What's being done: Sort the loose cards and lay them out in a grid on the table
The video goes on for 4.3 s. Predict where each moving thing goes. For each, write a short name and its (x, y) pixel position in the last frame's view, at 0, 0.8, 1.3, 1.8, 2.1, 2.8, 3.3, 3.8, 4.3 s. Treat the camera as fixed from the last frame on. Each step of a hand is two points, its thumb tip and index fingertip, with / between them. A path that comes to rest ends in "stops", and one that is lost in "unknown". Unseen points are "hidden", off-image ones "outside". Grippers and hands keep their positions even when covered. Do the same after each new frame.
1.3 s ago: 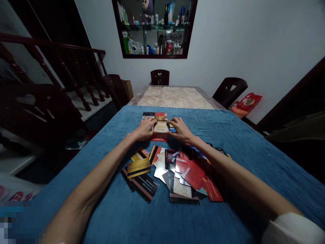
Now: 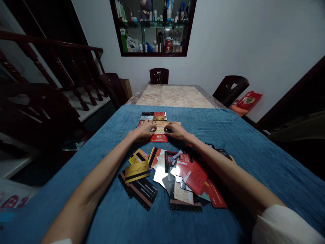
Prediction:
gold card with black stripe: (137, 171) (137, 171) (137, 171) (137, 171) (137, 171) (138, 169) (140, 163) (140, 160) (142, 158)
left hand: (153, 133)/(155, 132) (154, 132)/(156, 133) (147, 137)/(150, 137) (139, 148)/(143, 147) (137, 152)/(141, 153) (137, 163)/(137, 168) (137, 164)/(138, 164) (135, 159)/(134, 161) (133, 157)/(137, 157)
right hand: (165, 133)/(165, 132) (166, 133)/(165, 131) (168, 133)/(166, 134) (157, 148)/(154, 148) (145, 174)/(142, 163) (145, 175)/(144, 171) (148, 160)/(145, 162) (150, 158)/(144, 158) (154, 155)/(150, 154)

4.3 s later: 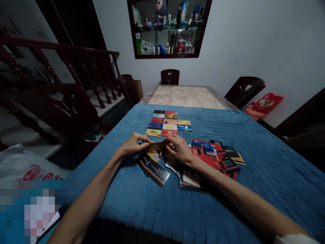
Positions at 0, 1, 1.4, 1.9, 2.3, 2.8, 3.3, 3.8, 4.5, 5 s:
gold card with black stripe: (155, 147) (156, 143) (157, 142) (158, 141) (161, 137) (170, 129) (171, 116) stops
left hand: (149, 145)/(152, 146) (149, 142)/(152, 141) (149, 140)/(153, 140) (150, 139)/(153, 138) (152, 136)/(155, 132) (160, 135)/(166, 124) (164, 121)/(168, 114) (166, 116)/(168, 113) (166, 117)/(167, 117) (166, 117)/(166, 119)
right hand: (167, 146)/(162, 144) (164, 147)/(161, 139) (164, 145)/(161, 138) (166, 143)/(161, 136) (169, 138)/(164, 132) (176, 135)/(174, 126) (177, 123)/(176, 114) (177, 117)/(176, 113) (176, 118)/(175, 116) (175, 117)/(175, 117)

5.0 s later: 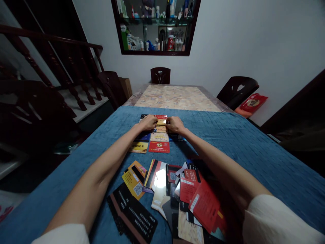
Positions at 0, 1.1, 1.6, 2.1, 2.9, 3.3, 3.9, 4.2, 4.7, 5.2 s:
red card with round emblem: (205, 207) (205, 207) (205, 207) (203, 205) (192, 192) (191, 187) (192, 188) (193, 190) (196, 187) (193, 181)
left hand: (155, 124)/(155, 126) (155, 127)/(157, 129) (172, 153)/(174, 153) (191, 191)/(192, 188) (195, 215)/(195, 191) (193, 207)/(191, 191) (192, 209)/(187, 196) (194, 211)/(189, 201) (192, 201)/(193, 197) (181, 186)/(193, 181)
right hand: (166, 125)/(166, 123) (175, 127)/(172, 128) (188, 148)/(185, 149) (211, 212)/(200, 200) (196, 204)/(189, 183) (200, 203)/(193, 187) (207, 205)/(195, 196) (206, 209)/(197, 204) (214, 203)/(205, 198) (210, 185)/(199, 176)

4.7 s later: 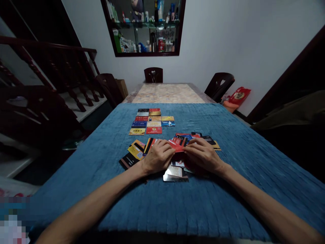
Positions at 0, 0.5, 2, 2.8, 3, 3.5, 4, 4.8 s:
red card with round emblem: (178, 148) (177, 147) (177, 146) (173, 147) (173, 146) (174, 144) (172, 143) (162, 133)
left hand: (174, 153)/(176, 153) (168, 148)/(175, 145) (171, 149)/(176, 143) (165, 146)/(170, 143) (164, 147)/(170, 144) (165, 149)/(170, 141) (164, 148)/(169, 139) (154, 140)/(159, 129)
right hand: (186, 152)/(182, 150) (187, 146)/(180, 142) (187, 143)/(182, 142) (181, 147)/(177, 143) (182, 147)/(178, 141) (183, 146)/(179, 141) (178, 149)/(176, 136) (167, 139)/(165, 128)

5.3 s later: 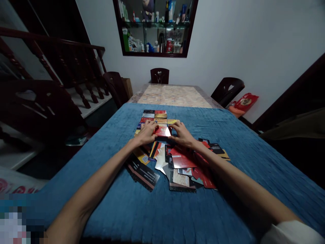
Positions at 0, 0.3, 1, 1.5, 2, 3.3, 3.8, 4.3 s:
black card with lettering: hidden hidden hidden hidden hidden (143, 171) (143, 166) (146, 156)
left hand: (156, 135)/(159, 129) (153, 136)/(156, 133) (154, 135)/(156, 136) (154, 136)/(156, 136) (150, 146)/(154, 146) (139, 177)/(147, 169) (136, 167)/(143, 166) (136, 159)/(144, 151)
right hand: (168, 137)/(167, 128) (165, 137)/(165, 131) (164, 138)/(165, 134) (165, 137)/(165, 134) (162, 146)/(159, 144) (151, 182)/(149, 169) (150, 175)/(148, 167) (155, 161)/(148, 152)

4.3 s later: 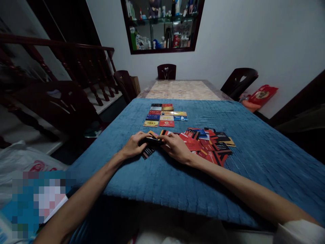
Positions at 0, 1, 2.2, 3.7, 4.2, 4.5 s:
black card with lettering: (154, 142) (155, 140) (157, 138) (156, 103) stops
left hand: (145, 143)/(153, 137) (146, 141)/(152, 134) (149, 141)/(154, 127) (151, 106)/(153, 103) stops
right hand: (163, 145)/(156, 137) (160, 146)/(157, 135) (163, 142)/(161, 131) (161, 105)/(159, 102) (161, 106)/(159, 104) (161, 106)/(159, 105)

